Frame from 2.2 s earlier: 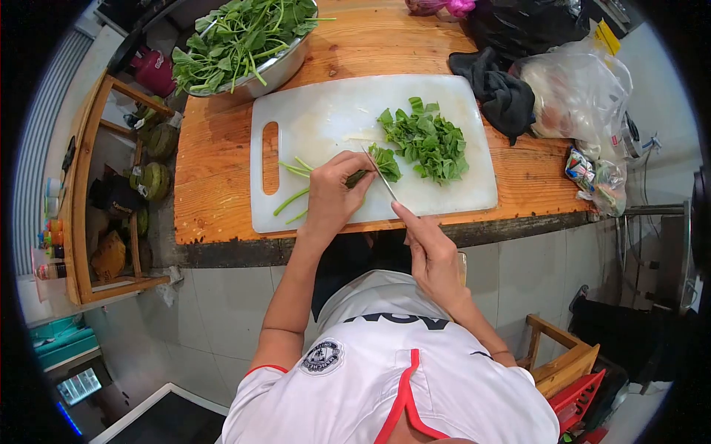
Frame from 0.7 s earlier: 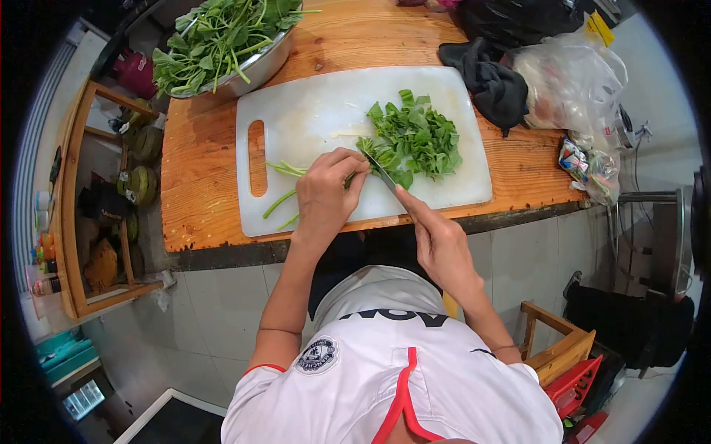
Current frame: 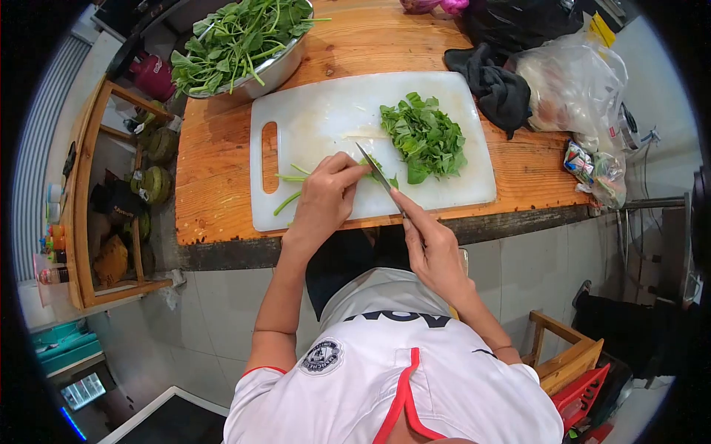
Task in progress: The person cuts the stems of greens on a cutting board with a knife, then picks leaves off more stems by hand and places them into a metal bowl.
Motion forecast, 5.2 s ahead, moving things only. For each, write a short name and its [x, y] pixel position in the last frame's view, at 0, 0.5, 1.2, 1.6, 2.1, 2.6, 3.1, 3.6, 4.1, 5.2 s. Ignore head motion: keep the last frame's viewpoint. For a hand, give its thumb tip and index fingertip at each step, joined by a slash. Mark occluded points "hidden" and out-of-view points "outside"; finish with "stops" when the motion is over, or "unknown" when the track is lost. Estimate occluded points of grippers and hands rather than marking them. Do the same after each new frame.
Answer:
kitchen knife: [388, 186] [382, 192] [390, 184] [408, 176] [406, 185] [413, 175] [407, 157] [433, 132] [400, 192] [405, 191]
bunch of green stems: [331, 180] [328, 183] [329, 184] [350, 172] [352, 172] [352, 176] [358, 177] [354, 178] stops
left hand: [352, 184]/[366, 169] [354, 177]/[354, 172] [354, 176]/[351, 173] [382, 160]/[369, 133] [379, 174]/[372, 164] [367, 179]/[368, 166] [370, 180]/[363, 166] [367, 180]/[368, 171] [365, 177]/[368, 169] [370, 173]/[369, 166]
right hand: [408, 227]/[396, 188] [404, 235]/[392, 196] [413, 216]/[400, 182] [429, 215]/[419, 179] [427, 216]/[415, 181] [429, 214]/[422, 178] [402, 194]/[430, 134] [428, 164]/[445, 117] [421, 232]/[411, 194] [426, 230]/[414, 192]

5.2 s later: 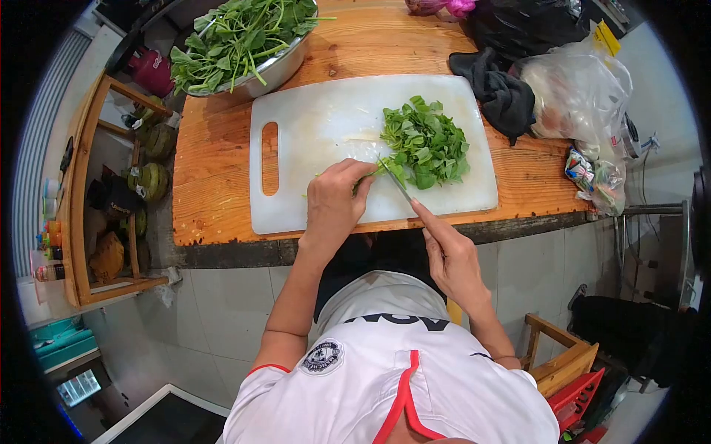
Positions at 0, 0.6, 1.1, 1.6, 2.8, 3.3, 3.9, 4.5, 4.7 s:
kitchen knife: [408, 198] [419, 193] [420, 205] [411, 210] [411, 203] [426, 189] [388, 191] [422, 176] [416, 182]
left hand: [372, 178]/[371, 171] [370, 177]/[372, 172] [363, 187]/[364, 181] [361, 188]/[362, 180] [359, 191]/[361, 181] [361, 187]/[359, 182] [359, 186]/[359, 182] [358, 192]/[357, 186] [362, 186]/[361, 182]
right hand: [427, 236]/[417, 199] [436, 232]/[429, 195] [441, 248]/[430, 208] [433, 252]/[421, 210] [435, 243]/[419, 204] [447, 228]/[437, 190] [415, 226]/[398, 192] [444, 206]/[431, 175] [436, 217]/[426, 182]

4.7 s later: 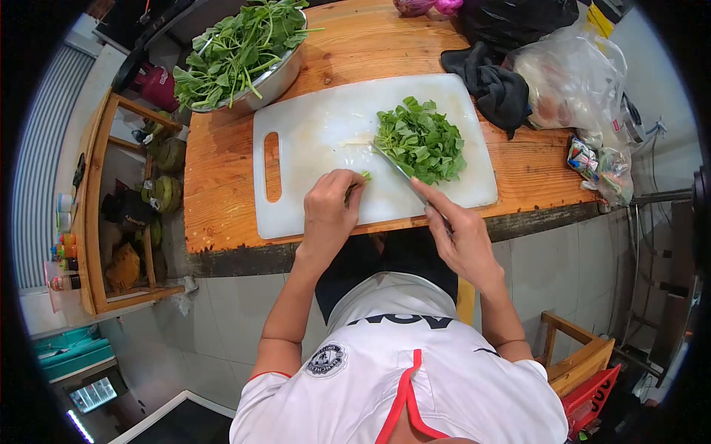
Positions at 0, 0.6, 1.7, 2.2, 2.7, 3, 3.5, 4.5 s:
kitchen knife: [409, 181] [401, 192] [382, 186] [409, 173] [393, 192] [389, 194] [392, 194] [402, 180]
right hand: [431, 215]/[419, 180] [426, 227]/[413, 192] [408, 218]/[389, 184] [431, 202]/[418, 173] [415, 220]/[400, 190] [411, 225]/[397, 192] [417, 225]/[399, 193] [425, 217]/[412, 182]

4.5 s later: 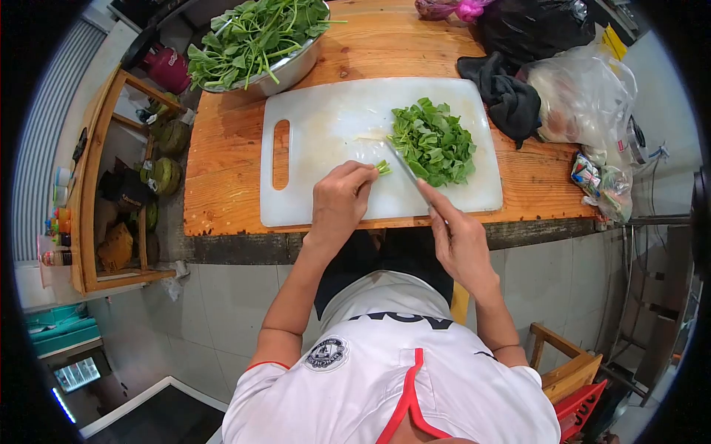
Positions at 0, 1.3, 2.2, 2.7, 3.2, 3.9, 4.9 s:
kitchen knife: [413, 178] [395, 190] [410, 184] [411, 186] [404, 194] [393, 182] [414, 184]
left hand: [369, 181]/[375, 171] [368, 178]/[361, 175] [378, 178]/[376, 170] [384, 179]/[383, 171] [377, 179]/[376, 172] [377, 179]/[375, 173] [381, 183]/[376, 167]
right hand: [432, 217]/[423, 181] [415, 221]/[404, 186] [424, 223]/[415, 191] [426, 223]/[418, 188] [422, 231]/[413, 194] [410, 214]/[402, 180] [431, 216]/[424, 183]

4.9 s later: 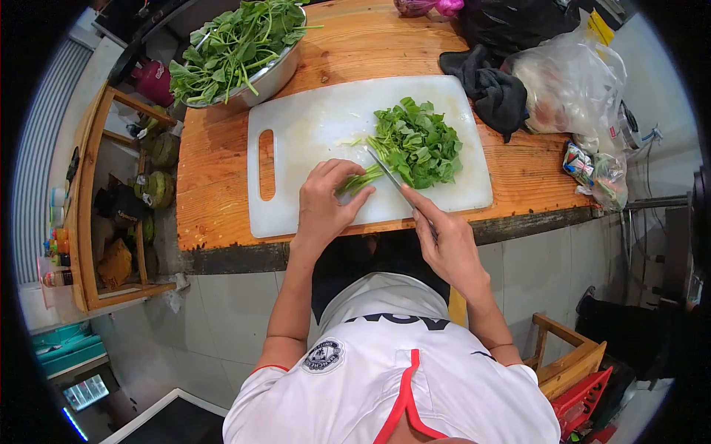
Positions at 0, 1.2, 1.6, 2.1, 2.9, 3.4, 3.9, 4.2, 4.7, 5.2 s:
kitchen knife: [399, 186] [376, 182] [386, 188] [397, 190] [392, 192] [399, 188] [393, 183] [375, 183] [379, 200] [373, 204]
bunch of green stems: [358, 181] [348, 188] [350, 188] [351, 183] [350, 190] [353, 188] [323, 190] [322, 190] [329, 190] [329, 193]
left hand: [366, 188]/[360, 172] [361, 183]/[361, 175] [366, 184]/[361, 174] [362, 183]/[361, 171] [350, 196]/[351, 187] [357, 193]/[356, 181] [321, 192]/[321, 179] [322, 195]/[321, 184] [331, 196]/[328, 185] [334, 196]/[333, 188]
right hand: [419, 218]/[409, 185] [395, 217]/[384, 183] [404, 220]/[395, 188] [413, 211]/[403, 183] [411, 225]/[399, 191] [416, 216]/[406, 186] [409, 211]/[398, 182] [391, 204]/[379, 178] [398, 230]/[388, 200] [394, 232]/[381, 202]

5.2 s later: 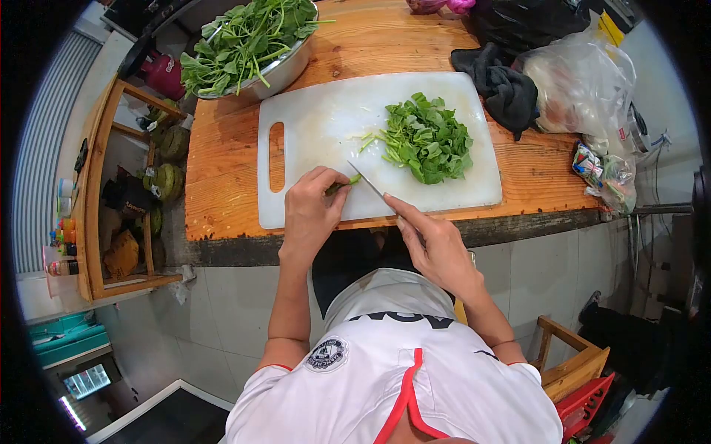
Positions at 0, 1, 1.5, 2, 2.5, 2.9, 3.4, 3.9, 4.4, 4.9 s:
kitchen knife: [382, 198] [402, 185] [398, 199] [384, 182] [392, 196] [396, 190] [398, 197] [409, 189] [489, 131] [435, 129]
bunch of green stems: [339, 185] [358, 175] [353, 177] [349, 176] [328, 170] [340, 169] [356, 176] [351, 166] hidden hidden
left hand: [344, 188]/[343, 181] [360, 176]/[364, 168] [362, 178]/[364, 171] [358, 178]/[360, 169] [332, 172]/[334, 167] [341, 173]/[340, 161] [364, 176]/[363, 171] [358, 170]/[360, 163] [239, 146]/[234, 151] [174, 94]/[179, 108]
right hand: [403, 226]/[391, 196] [417, 213]/[407, 182] [416, 230]/[405, 195] [402, 212]/[393, 179] [413, 225]/[401, 193] [414, 215]/[403, 187] [417, 228]/[407, 196] [431, 214]/[421, 190] [502, 154]/[502, 137] [331, 38]/outside

